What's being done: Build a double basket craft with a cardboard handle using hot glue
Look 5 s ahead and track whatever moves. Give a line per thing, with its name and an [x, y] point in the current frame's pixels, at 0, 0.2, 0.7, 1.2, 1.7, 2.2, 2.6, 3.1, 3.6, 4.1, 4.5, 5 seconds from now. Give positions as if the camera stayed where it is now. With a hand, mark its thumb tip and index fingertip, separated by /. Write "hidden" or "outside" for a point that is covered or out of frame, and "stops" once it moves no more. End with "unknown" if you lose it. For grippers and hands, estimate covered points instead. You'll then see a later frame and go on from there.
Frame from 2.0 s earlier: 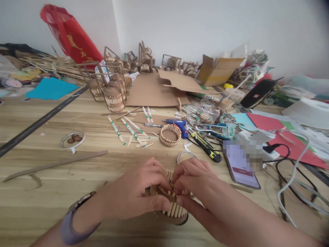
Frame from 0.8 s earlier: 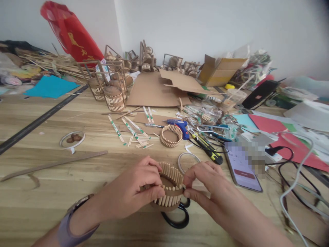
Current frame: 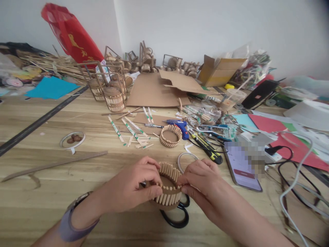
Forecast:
stick-and-cardboard round basket: [168, 187] [167, 190] [166, 184] [165, 184] [165, 182] [159, 176] [166, 184] [168, 188] [165, 182] [164, 179] stops
thin cardboard rim strip: [173, 191] [171, 194] [187, 189] [178, 189] [175, 196] [178, 196] [181, 187] [176, 195] [228, 193] [175, 184] [173, 187] [169, 187]
left hand: [166, 191]/[160, 197] [169, 200]/[164, 199] [167, 191]/[158, 200] [167, 189]/[158, 197] [168, 188]/[160, 196] [167, 185]/[162, 193] [169, 196]/[161, 201] [168, 203]/[161, 207] [172, 194]/[169, 199] [167, 189]/[163, 198] [166, 193]/[161, 201] [171, 190]/[172, 193]
right hand: [183, 183]/[178, 191] [179, 185]/[175, 196] [183, 188]/[178, 184] [189, 184]/[181, 189] [187, 203]/[181, 213] [191, 197]/[188, 209] [191, 180]/[179, 179] [187, 184]/[177, 194] [174, 185]/[172, 195] [182, 177]/[176, 182] [181, 178]/[172, 184] [173, 181]/[172, 190]

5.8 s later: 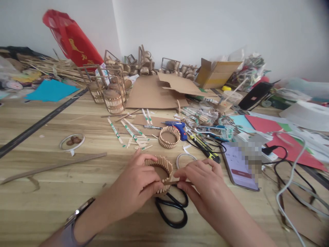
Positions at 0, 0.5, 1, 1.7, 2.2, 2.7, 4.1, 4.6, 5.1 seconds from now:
stick-and-cardboard round basket: [159, 176] [162, 180] [159, 177] [157, 171] [158, 175] [162, 183] [165, 187] [165, 183] [161, 178]
thin cardboard rim strip: [172, 183] [170, 189] [166, 189] [166, 177] [170, 180] [170, 192] [173, 191] [170, 189] [175, 183]
left hand: [165, 184]/[159, 195] [164, 192]/[161, 202] [169, 193]/[164, 198] [164, 182]/[158, 191] [164, 189]/[158, 197] unknown
right hand: [180, 177]/[175, 180] [179, 180]/[172, 188] [169, 183]/[167, 189] [173, 181]/[172, 174] [180, 171]/[174, 173] [177, 180]/[175, 189] [184, 177]/[171, 180] [179, 182]/[175, 191] [183, 185]/[178, 173]

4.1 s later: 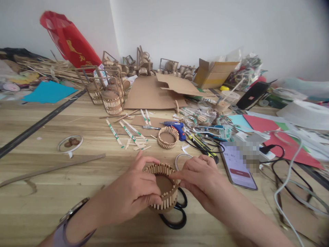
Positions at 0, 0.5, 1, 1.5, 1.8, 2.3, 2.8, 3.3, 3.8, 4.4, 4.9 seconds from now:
stick-and-cardboard round basket: [163, 187] [163, 184] [159, 178] [161, 182] [161, 184] [163, 191] [166, 202] [168, 187] [164, 174] [169, 128] [170, 130]
thin cardboard rim strip: [171, 192] [168, 189] [173, 183] [172, 186] [172, 189] [171, 199] [169, 200] [170, 198] [167, 186] [169, 135] [171, 139]
left hand: [162, 198]/[157, 208] [166, 195]/[166, 190] [166, 190]/[160, 199] [164, 193]/[159, 203] [164, 197]/[158, 206] [167, 202]/[158, 211] [170, 198]/[161, 206] [168, 199]/[166, 203] [163, 184]/[165, 186] [150, 162]/[157, 155] [160, 149]/[154, 130]
right hand: [182, 178]/[169, 181] [177, 182]/[174, 191] [181, 186]/[177, 174] [184, 179]/[178, 181] [181, 180]/[170, 181] [184, 186]/[173, 196] [178, 194]/[171, 202] [179, 191]/[176, 202] [174, 180]/[173, 189] [173, 136]/[169, 138] [177, 145]/[177, 133]

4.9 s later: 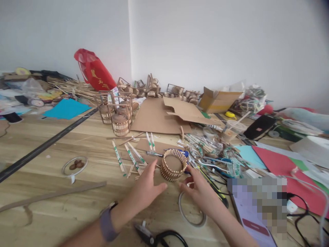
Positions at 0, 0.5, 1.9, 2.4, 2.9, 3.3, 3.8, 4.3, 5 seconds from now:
stick-and-cardboard round basket: [174, 162] [172, 160] [101, 161] stops
stick-and-cardboard round basket: [172, 172] [171, 172] [103, 173] stops
thin cardboard rim strip: [175, 173] [172, 170] [100, 171] stops
wide cardboard strip: hidden hidden [160, 164] [160, 164] [160, 164] [160, 164] [169, 165] [164, 165] [161, 165]
pen: [156, 154] [156, 154] [156, 154] [156, 154] [156, 154] [163, 156] [165, 163] [164, 168] [165, 163]
blue hot glue gun: [186, 154] [186, 154] [186, 154] [186, 154] [178, 154] [185, 149] [186, 148] stops
left hand: [163, 184]/[159, 160] [163, 173]/[162, 153] [104, 173]/[96, 160] [100, 178]/[85, 163] [138, 193]/[146, 182] [160, 165]/[162, 167] [156, 159]/[161, 160] [161, 161]/[164, 162] [166, 163]/[167, 164]
right hand: [181, 181]/[181, 165] [176, 175]/[172, 162] unknown

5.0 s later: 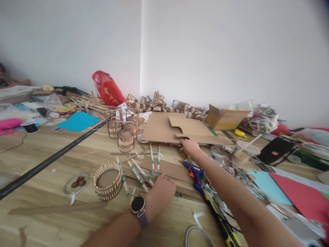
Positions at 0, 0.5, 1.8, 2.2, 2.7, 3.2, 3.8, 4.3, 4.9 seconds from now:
large cardboard sheet: [167, 129] [168, 124] [168, 167] [171, 168] [172, 168] [168, 168] [164, 173] stops
notched cardboard piece: [194, 129] [194, 122] [197, 137] [196, 139] [194, 139] [197, 139] [198, 142] [196, 142] [195, 140]
wide cardboard strip: [164, 189] [160, 186] outside outside outside [106, 217] [104, 231] [106, 240] [109, 244]
pen: [170, 187] [173, 182] outside outside outside [114, 215] [108, 228] [113, 239] [117, 244]
left hand: [170, 187]/[171, 188] [173, 184]/[175, 185] outside outside outside [111, 216]/[123, 209] [113, 239]/[119, 222] outside/[124, 237] outside/[130, 241]
right hand: [181, 148]/[181, 143] [188, 139]/[189, 134] [200, 214]/[186, 196] [212, 215]/[197, 196] [219, 211]/[202, 194] [208, 212]/[195, 198] [190, 220]/[182, 207] [188, 233]/[179, 217] outside

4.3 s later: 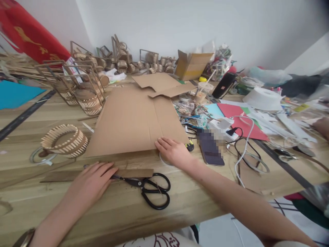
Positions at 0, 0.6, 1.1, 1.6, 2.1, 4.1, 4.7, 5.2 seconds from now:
wide cardboard strip: [98, 175] [102, 176] [109, 166] [136, 130] [136, 133] [138, 138] [136, 140] [135, 154]
pen: [105, 174] [110, 174] [115, 164] [138, 127] [140, 129] [138, 136] [197, 146] [195, 139]
smartphone: [211, 148] [211, 148] [211, 148] [206, 140] [209, 143] [221, 144] stops
left hand: [109, 176]/[115, 169] [112, 175]/[120, 169] [119, 163]/[124, 162] [141, 130]/[143, 132] [142, 137]/[143, 128] [130, 159]/[132, 157] [139, 167]/[143, 144] [135, 163]/[145, 157]
right hand: [161, 149]/[155, 144] [176, 171]/[181, 176] [159, 187]/[162, 187] [195, 147]/[200, 144] [205, 149]/[213, 141] [147, 138]/[149, 140] [193, 142]/[191, 139] [192, 136]/[193, 136]

